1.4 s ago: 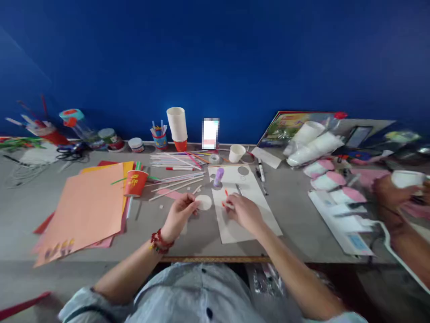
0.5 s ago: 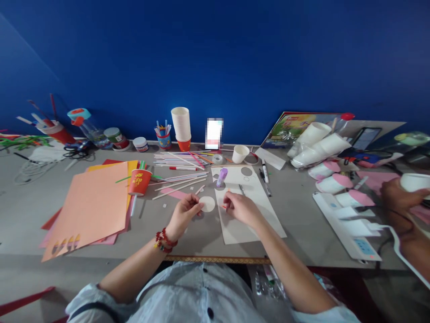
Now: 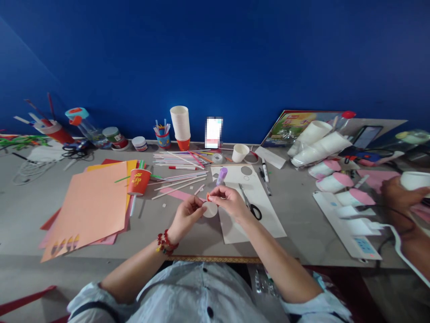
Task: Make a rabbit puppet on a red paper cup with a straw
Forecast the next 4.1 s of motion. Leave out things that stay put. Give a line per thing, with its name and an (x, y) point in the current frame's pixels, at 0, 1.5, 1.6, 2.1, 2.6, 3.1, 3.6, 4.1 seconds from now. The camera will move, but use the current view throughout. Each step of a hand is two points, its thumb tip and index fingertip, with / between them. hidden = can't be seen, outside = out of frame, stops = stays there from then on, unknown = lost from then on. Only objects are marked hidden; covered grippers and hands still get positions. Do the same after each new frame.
orange and white paper rabbit ear: (229, 192) (229, 192) (229, 192) (229, 192) (229, 192) (229, 193) (217, 195) (215, 195)
right hand: (209, 197)/(211, 199) (208, 200)/(209, 194) (208, 201)/(209, 195) (236, 191)/(236, 191) (233, 194)/(230, 191) (233, 194)/(230, 193) (216, 198)/(219, 198) (213, 197)/(216, 197)

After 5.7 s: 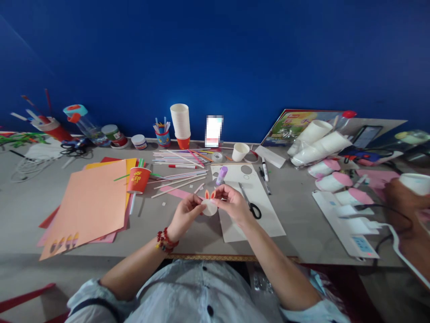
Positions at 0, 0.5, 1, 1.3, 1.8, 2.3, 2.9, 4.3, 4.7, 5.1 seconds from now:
white paper circle: (210, 207) (209, 207) (209, 206) (209, 206) (208, 204) (208, 204) (209, 204) (198, 199) (203, 199) (213, 210)
orange and white paper rabbit ear: (207, 195) (206, 194) (207, 194) (206, 193) (204, 192) (205, 192) (207, 191) (195, 188) (200, 188) (211, 197)
orange and white paper rabbit ear: (213, 195) (212, 194) (212, 195) (211, 193) (210, 192) (210, 192) (213, 191) (201, 188) (206, 188) (217, 198)
pink paper strip: (177, 192) (177, 192) (177, 192) (177, 192) (177, 192) (177, 192) (177, 192) (187, 191) stops
left hand: (207, 204)/(201, 206) (207, 203)/(201, 205) (206, 203)/(201, 205) (206, 202)/(202, 204) (204, 201)/(200, 203) (204, 200)/(200, 203) (202, 199)/(201, 204) (194, 196)/(191, 199) (198, 197)/(196, 200) (207, 204)/(206, 209)
right hand: (211, 200)/(214, 196) (211, 202)/(212, 195) (209, 199)/(213, 203) (210, 202)/(210, 202) (217, 196)/(220, 204) (212, 201)/(218, 209) (215, 201)/(218, 208) (247, 205)/(238, 199) (246, 204)/(240, 198) (265, 180)/(266, 174)

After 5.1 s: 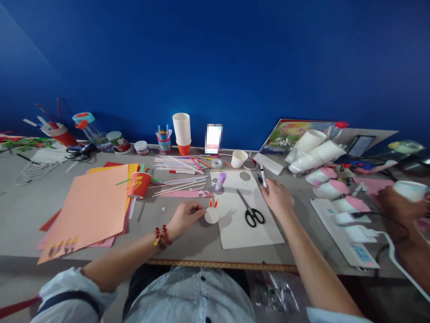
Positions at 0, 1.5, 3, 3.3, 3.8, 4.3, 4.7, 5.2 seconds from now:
white paper circle: (212, 215) (224, 219) stops
orange and white paper rabbit ear: (210, 203) (220, 207) stops
orange and white paper rabbit ear: (216, 204) (224, 207) stops
black and white pen: (261, 182) (258, 204) (241, 213) (240, 213) (240, 213) (242, 214) (241, 211) (240, 211)
left hand: (206, 210)/(205, 215) (216, 234)/(223, 224) stops
right hand: (263, 187)/(264, 181) (246, 211)/(240, 204) (230, 213)/(232, 220) (230, 213)/(232, 220) (230, 213)/(231, 220) (227, 213)/(226, 213) (230, 213)/(229, 217) (230, 214)/(232, 219)

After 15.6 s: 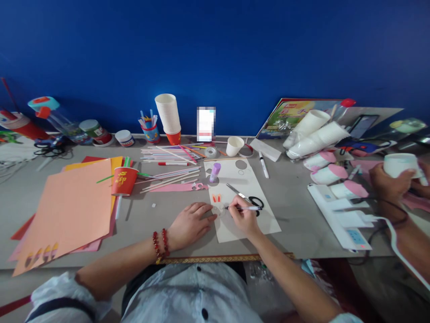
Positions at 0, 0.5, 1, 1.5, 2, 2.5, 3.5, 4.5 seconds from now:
black and white pen: (242, 207) (241, 208) (241, 208) (244, 207) (242, 207) (240, 208) (250, 199) (258, 191)
left hand: (208, 227)/(217, 217) (208, 226)/(217, 217) (208, 227)/(218, 216) (209, 227)/(217, 217) (209, 227)/(218, 217) (209, 227)/(218, 217) (209, 227)/(217, 217) (202, 157)/(201, 158)
right hand: (232, 206)/(233, 212) (231, 205)/(233, 211) (230, 205)/(231, 211) (233, 205)/(234, 210) (229, 205)/(230, 208) (226, 206)/(229, 209) (239, 194)/(236, 189) (247, 184)/(245, 179)

